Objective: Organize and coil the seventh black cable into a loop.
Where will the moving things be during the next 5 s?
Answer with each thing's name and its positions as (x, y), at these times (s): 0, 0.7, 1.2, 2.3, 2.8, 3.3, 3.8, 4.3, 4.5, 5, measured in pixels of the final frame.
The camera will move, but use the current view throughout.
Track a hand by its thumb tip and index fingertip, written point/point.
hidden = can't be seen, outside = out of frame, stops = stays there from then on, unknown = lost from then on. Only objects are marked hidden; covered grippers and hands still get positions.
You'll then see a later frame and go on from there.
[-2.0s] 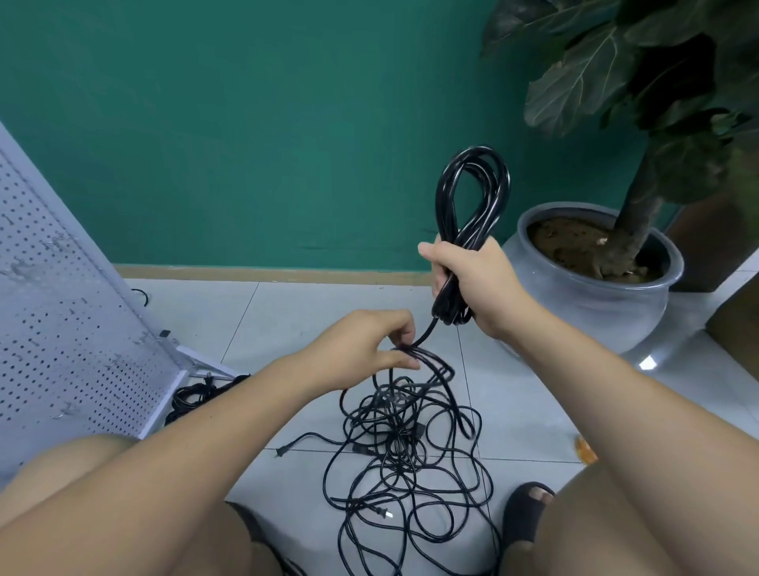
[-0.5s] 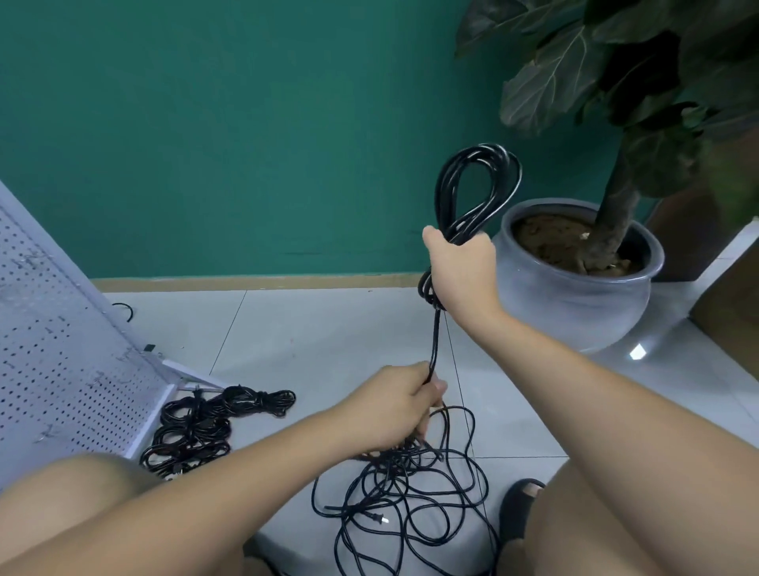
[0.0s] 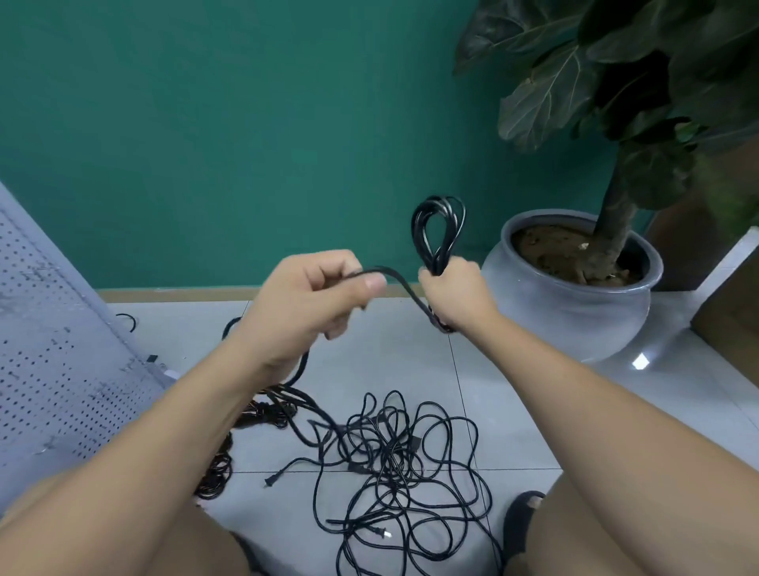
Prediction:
black power cable: (436, 261) (367, 318) (371, 312) (428, 265) (473, 242) (484, 240) (434, 261) (469, 239) (455, 241) (431, 272)
left hand: (378, 283)/(354, 305) (354, 243)/(331, 264) (348, 235)/(323, 229) (383, 303)/(397, 301) (381, 330)/(371, 333) (288, 292)/(277, 304) (419, 363)/(426, 329) (445, 385)/(446, 416) (441, 369)/(441, 395) (385, 336)/(370, 356)
right hand: (428, 270)/(435, 291) (340, 333)/(379, 339) (368, 288)/(353, 309) (392, 294)/(407, 306) (436, 263)/(468, 271) (456, 261)/(495, 256) (401, 288)/(430, 293) (430, 246)/(451, 263) (433, 249)/(453, 268) (428, 284)/(437, 295)

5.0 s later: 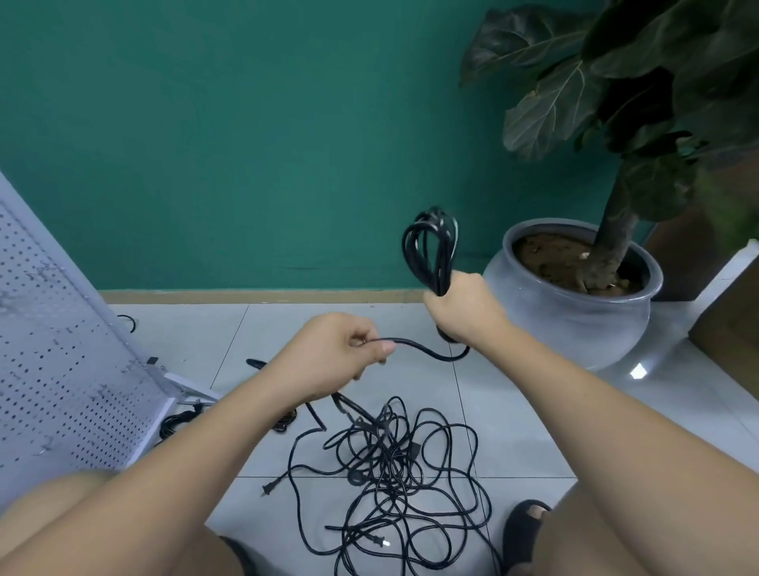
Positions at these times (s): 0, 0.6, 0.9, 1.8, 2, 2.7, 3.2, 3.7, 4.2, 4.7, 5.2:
black power cable: (438, 279) (388, 347) (393, 352) (384, 371) (391, 344) (426, 315) (406, 343) (397, 340) (437, 287) (462, 267) (473, 262)
left hand: (392, 342)/(376, 362) (377, 314)/(380, 273) (382, 326)/(368, 307) (376, 325)/(381, 303) (372, 316)/(374, 273) (368, 296)/(357, 296) (370, 286)/(350, 290) (378, 275)/(371, 281) (378, 300)/(371, 287) (385, 317)/(387, 338) (368, 332)/(359, 335)
right hand: (434, 291)/(442, 302) (370, 372)/(399, 367) (378, 380)/(412, 374) (370, 413)/(374, 405) (369, 373)/(397, 368) (404, 340)/(426, 340) (381, 369)/(389, 371) (370, 370)/(366, 354) (393, 300)/(391, 316) (422, 252)/(433, 268) (439, 249)/(450, 264)

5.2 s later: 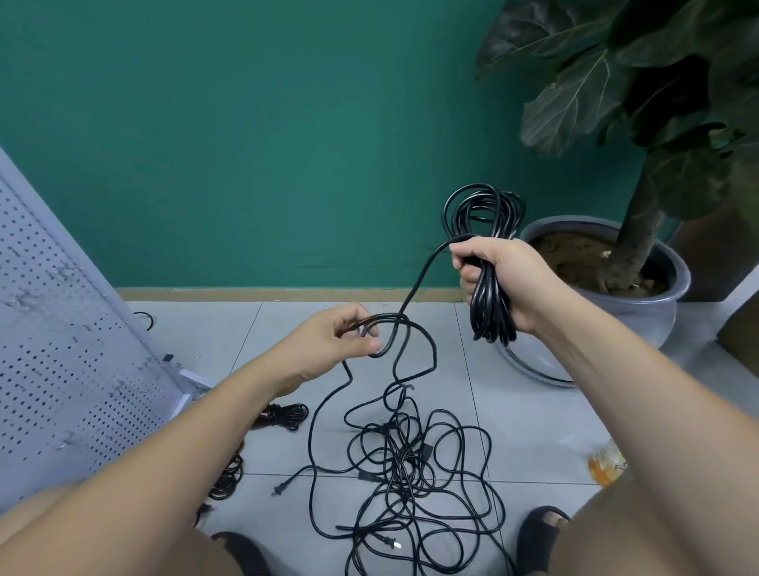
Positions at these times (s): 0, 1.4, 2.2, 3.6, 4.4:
black power cable: (489, 264) (470, 265) (492, 249) (407, 332) (414, 322)
left hand: (379, 335)/(370, 338) (391, 320)/(389, 315) (341, 334)/(360, 320) (376, 243)/(378, 255) (401, 243)/(392, 254)
right hand: (453, 250)/(465, 265) (431, 265)/(440, 281) (459, 244)/(469, 257) (370, 362)/(367, 351) (371, 331)/(377, 333)

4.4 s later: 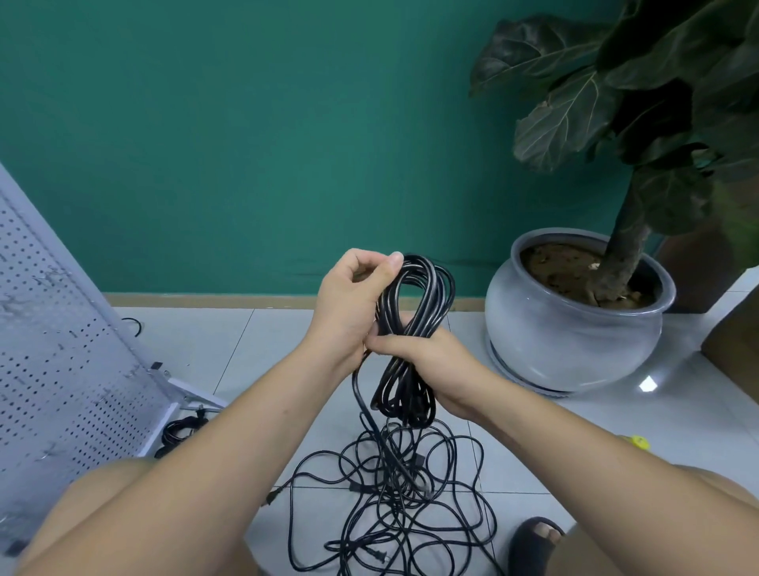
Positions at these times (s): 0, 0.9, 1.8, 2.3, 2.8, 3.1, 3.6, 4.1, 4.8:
black power cable: (409, 333) (450, 293) (423, 322) (399, 351) (397, 338) (392, 344) (390, 338) (470, 269) (475, 267)
left hand: (397, 255)/(388, 265) (399, 372)/(419, 386) (386, 285)/(363, 301) (406, 285)/(370, 256) (381, 256)/(373, 269) (394, 264)/(385, 271) (400, 256)/(388, 256) (425, 359)/(442, 352) (414, 303)/(369, 328)
right hand: (367, 342)/(373, 343) (413, 278)/(430, 308) (392, 330)/(412, 332) (356, 369)/(350, 350) (382, 314)/(366, 323) (346, 365)/(364, 365) (367, 368)/(379, 370) (443, 281)/(462, 301) (446, 248)/(473, 295)

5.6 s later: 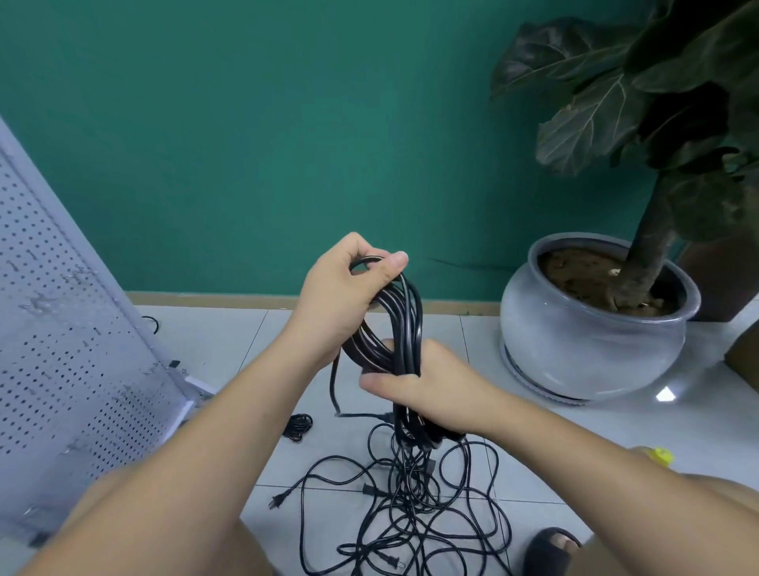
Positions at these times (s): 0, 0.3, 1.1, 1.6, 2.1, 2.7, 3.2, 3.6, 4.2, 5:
black power cable: (404, 354) (425, 333) (424, 339) (503, 278) (508, 278) (470, 322) (402, 407) (437, 326) (442, 324) (440, 307)
left hand: (399, 254)/(379, 272) (399, 236)/(418, 271) (426, 251)/(421, 255) (432, 332)/(457, 361) (472, 413)/(450, 422) (418, 347)/(410, 353) (411, 351)/(405, 344) (410, 330)/(395, 347) (423, 344)/(417, 365) (435, 296)/(414, 325)
right hand: (363, 374)/(399, 377) (397, 340)/(412, 351) (386, 362)/(393, 360) (467, 284)/(494, 302) (477, 287)/(505, 294) (457, 342)/(475, 342) (407, 436)/(430, 419) (428, 352)/(443, 354) (433, 342)/(442, 331) (411, 349)/(416, 330)

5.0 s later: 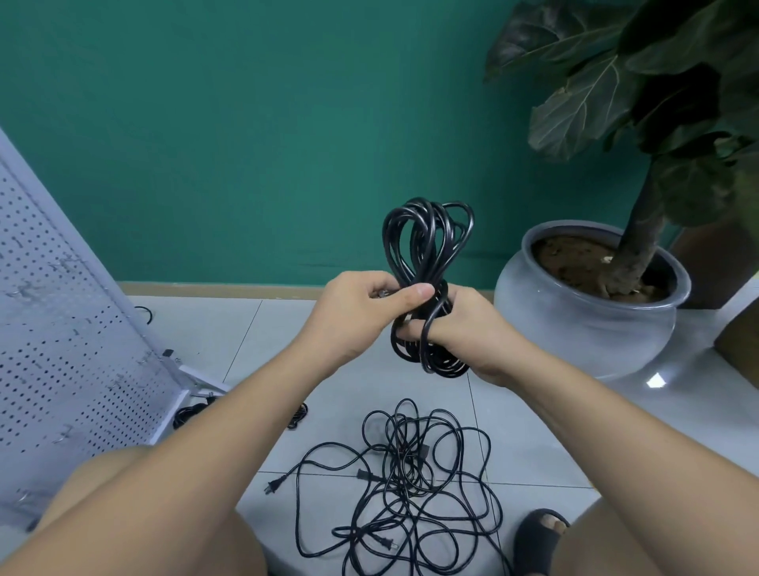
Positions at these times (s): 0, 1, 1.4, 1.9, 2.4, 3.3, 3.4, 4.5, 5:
black power cable: (429, 291) (430, 312) (430, 298) (425, 288) (410, 288) (396, 306) (392, 300) (398, 301) (402, 305)
left hand: (424, 280)/(403, 310) (422, 300)/(411, 309) (388, 303)/(402, 298) (408, 310)/(409, 299) (414, 317)/(430, 301) (422, 341)/(413, 309) (417, 331)/(399, 311) (399, 296)/(377, 279) (405, 303)/(396, 272)
right hand: (400, 333)/(406, 315) (395, 353)/(386, 342) (414, 338)/(422, 323) (427, 311)/(434, 303) (426, 321)/(422, 287) (417, 332)/(409, 278) (408, 322)/(409, 267) (395, 307)/(401, 292) (404, 315)/(400, 275)

